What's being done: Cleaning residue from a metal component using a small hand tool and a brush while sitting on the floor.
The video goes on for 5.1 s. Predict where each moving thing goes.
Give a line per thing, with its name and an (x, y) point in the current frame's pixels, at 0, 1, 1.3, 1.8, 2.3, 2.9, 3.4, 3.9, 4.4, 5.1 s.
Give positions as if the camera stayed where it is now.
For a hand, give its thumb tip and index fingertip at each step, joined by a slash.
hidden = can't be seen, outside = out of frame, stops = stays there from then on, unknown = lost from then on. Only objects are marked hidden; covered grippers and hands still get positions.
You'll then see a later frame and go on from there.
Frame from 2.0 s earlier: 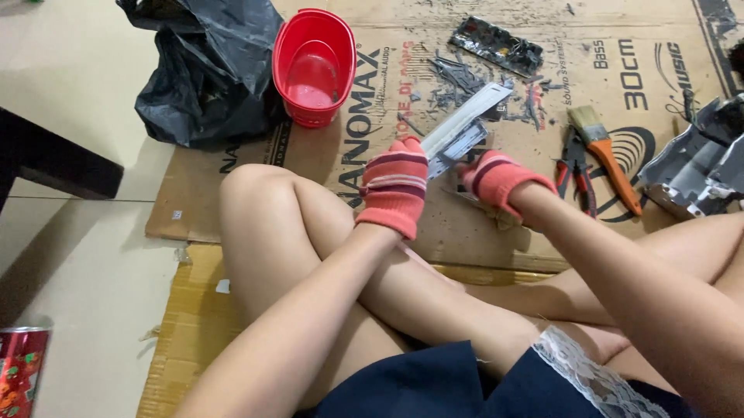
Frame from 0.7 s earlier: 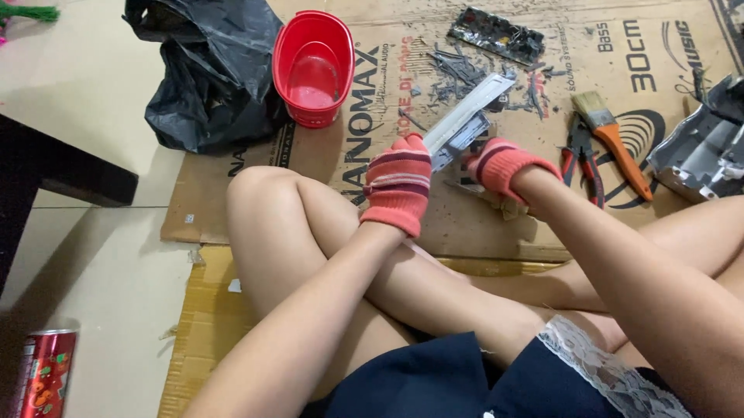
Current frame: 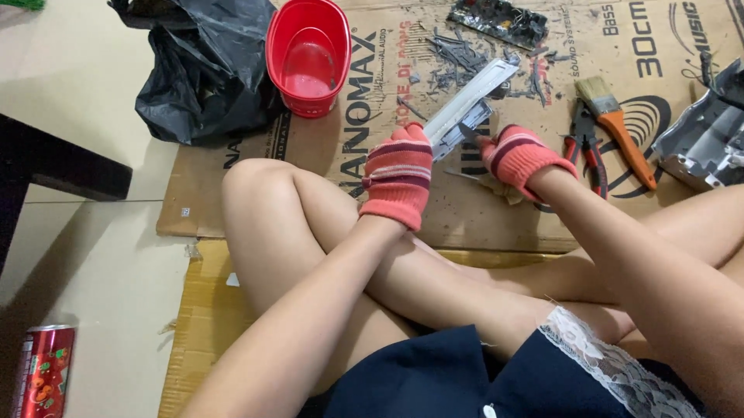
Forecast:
yellow-handled knife: (472, 136) (464, 141) (461, 148) (464, 145) (457, 150) (474, 138) (497, 115) (495, 117) (498, 117) (506, 118)
left hand: (412, 142)/(409, 136) (414, 152)/(409, 138) (416, 152)/(409, 137) (418, 148)/(413, 137) (419, 145)/(412, 137) (423, 147)/(415, 139) (428, 145)/(418, 137) (425, 143)/(415, 134) (418, 139)/(408, 131) (418, 137)/(407, 129)
right hand: (485, 143)/(508, 167) (472, 155)/(481, 171) (474, 156)/(486, 166) (475, 171)/(491, 171) (466, 163)/(480, 171) (479, 145)/(490, 173) (492, 134)/(511, 163) (507, 124)/(526, 147) (511, 122)/(536, 150) (516, 125)/(527, 146)

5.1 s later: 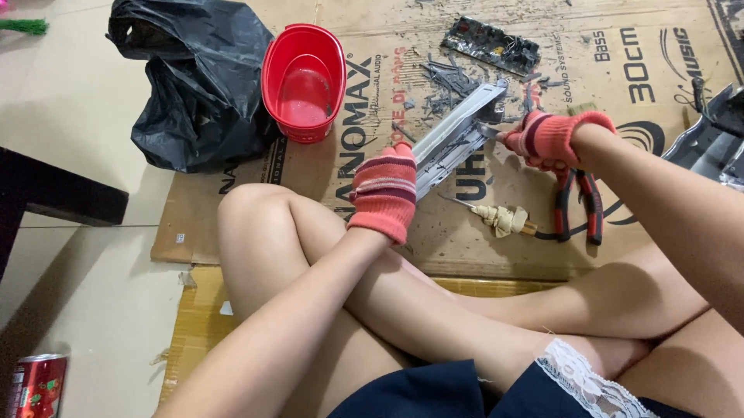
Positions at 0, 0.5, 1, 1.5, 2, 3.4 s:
gray metal housing: (453, 134) (452, 130) (442, 127) (437, 138) (434, 140) (434, 132)
yellow-handled knife: (496, 131) (499, 131) (444, 162) (488, 129) (485, 134) (471, 138)
left hand: (408, 153)/(396, 145) (407, 155)/(394, 147) (406, 154)/(393, 147) (388, 153)/(375, 147) (387, 155)/(372, 149) (383, 154)/(368, 150)
right hand: (507, 138)/(519, 159) (496, 137)/(515, 163) (465, 177)/(451, 176) (510, 152)/(515, 160) (494, 141)/(507, 170) (473, 153)/(485, 162)

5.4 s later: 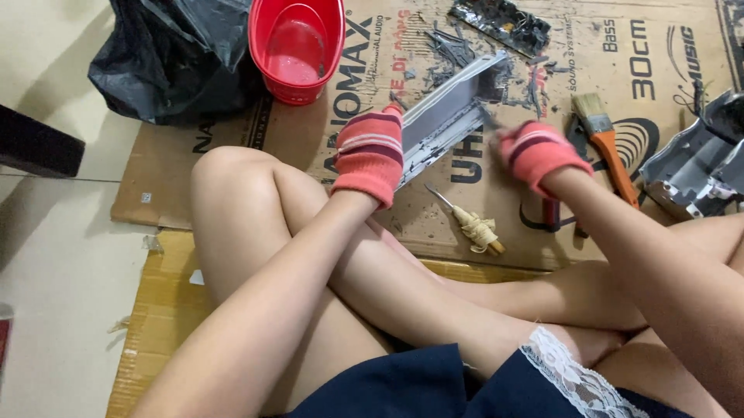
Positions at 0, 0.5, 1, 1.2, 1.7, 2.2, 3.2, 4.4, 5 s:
yellow-handled knife: (492, 123) (477, 143) (482, 143) (478, 142) (480, 142) (485, 147) (483, 150) (456, 167) (447, 175)
left hand: (394, 128)/(375, 125) (394, 128)/(375, 125) (396, 127)/(375, 125) (395, 128)/(374, 127) (395, 127)/(374, 127) (398, 125)/(376, 126) (389, 114)/(367, 117) stops
right hand: (506, 137)/(516, 164) (481, 157)/(490, 166) (487, 158)/(497, 166) (494, 159)/(496, 167) (493, 159)/(499, 165) (493, 161)/(497, 166) (487, 162)/(494, 176) (463, 185)/(466, 199) (462, 182)/(464, 195)

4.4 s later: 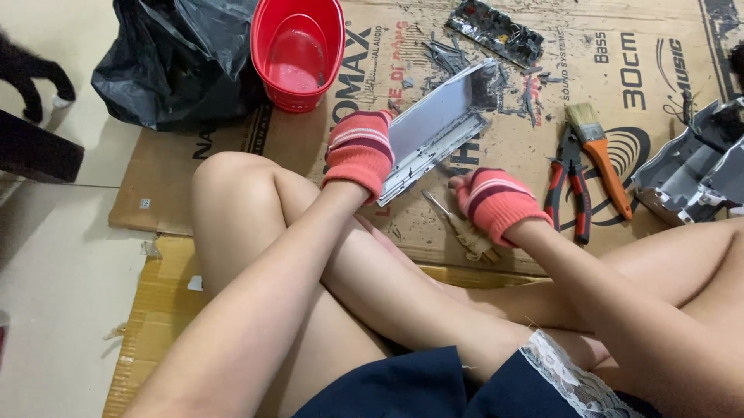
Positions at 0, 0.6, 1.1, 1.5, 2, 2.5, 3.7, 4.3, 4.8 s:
gray metal housing: (437, 125) (435, 127) (436, 126) (434, 126) (434, 127) (435, 126) (435, 110) (435, 70) (442, 108)
yellow-handled knife: (449, 173) (440, 180) (444, 177) (442, 178) (483, 129) (475, 139) (552, 186) stops
orange-handled paintbrush: (598, 153) (598, 153) (598, 153) (598, 153) (598, 153) (598, 153) (557, 138) (432, 170) (476, 128)
left hand: (385, 120)/(362, 126) (385, 118)/(363, 126) (384, 119)/(361, 129) (383, 120)/(361, 130) (380, 122)/(358, 135) (382, 121)/(359, 134) (403, 103)/(375, 115) (416, 79)/(384, 95) (413, 84)/(381, 102)
right hand: (455, 191)/(458, 204) (454, 187)/(457, 201) (452, 191)/(455, 205) (456, 193)/(461, 208) (496, 152)/(508, 164) (492, 146)/(502, 165) (562, 159)/(560, 153) (452, 183)/(442, 171) (487, 147)/(481, 144)

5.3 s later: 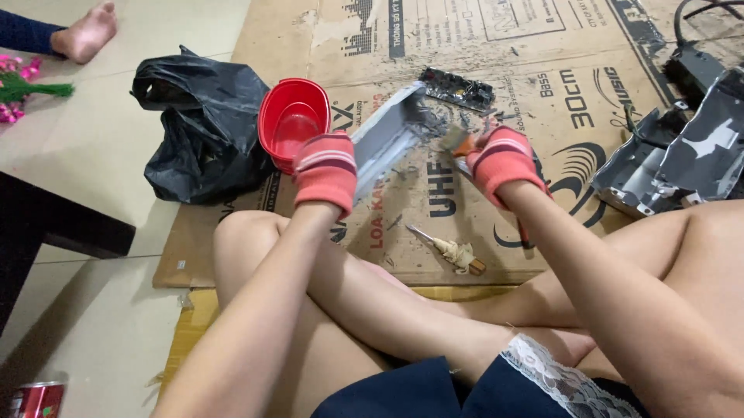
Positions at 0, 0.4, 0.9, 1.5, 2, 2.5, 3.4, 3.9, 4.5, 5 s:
gray metal housing: (387, 137) (393, 167) (397, 174) (397, 167) (392, 166) (410, 148) (382, 151) (403, 155) (420, 168) (421, 174)
yellow-handled knife: (463, 167) (463, 167) (463, 167) (463, 167) (463, 167) (463, 167) (463, 167) (487, 182) (505, 153) (468, 173)
orange-handled paintbrush: (464, 145) (425, 130) (417, 149) (432, 121) (471, 129) (413, 161) (552, 132) (559, 140) stops
left hand: (357, 135)/(339, 153) (360, 130)/(341, 151) (367, 144)/(349, 164) (368, 146)/(350, 168) (374, 141)/(356, 165) (374, 129)/(359, 157) (344, 154)/(346, 180) (344, 144)/(343, 175) (393, 194)/(374, 193) (398, 193)/(385, 192)
right hand: (464, 156)/(465, 154) (437, 151)/(432, 148) (441, 162)/(435, 160) (449, 138)/(450, 137) (457, 153)/(454, 147) (438, 174)/(430, 162) (529, 168)/(524, 131) (515, 206)/(522, 183) (505, 175)/(508, 174) (448, 197)/(457, 196)

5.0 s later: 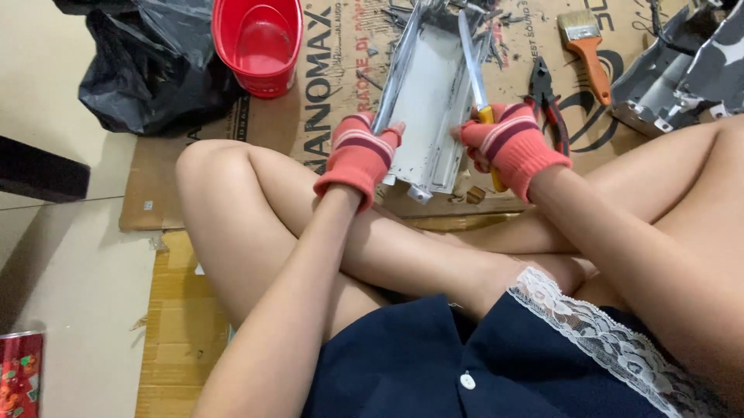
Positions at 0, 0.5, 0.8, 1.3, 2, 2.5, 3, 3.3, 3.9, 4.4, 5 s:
gray metal housing: (425, 102) (482, 112) (461, 121) (430, 107) (409, 99) (412, 99) (410, 100) (410, 97) (411, 100) (412, 104) (413, 97)
yellow-handled knife: (480, 99) (542, 66) (588, 42) (524, 85) (470, 102) (471, 101) (470, 110) (474, 93) (472, 94) (455, 123) (474, 111)
left hand: (399, 127)/(383, 126) (333, 100)/(324, 74) (382, 128)/(397, 103) (388, 145)/(383, 129) (388, 164)/(381, 149) (385, 163)/(378, 149) (383, 160)/(377, 146) (380, 157)/(373, 143) (380, 156)/(373, 143) stops
right hand: (456, 129)/(466, 127) (531, 63)/(524, 67) (470, 84)/(473, 89) (532, 109)/(526, 103) (490, 117)/(498, 130) (487, 121)/(506, 135) (483, 126)/(496, 134) (490, 102)/(510, 124) (483, 111)/(502, 135) (463, 132)/(475, 147) (480, 128)/(491, 129)

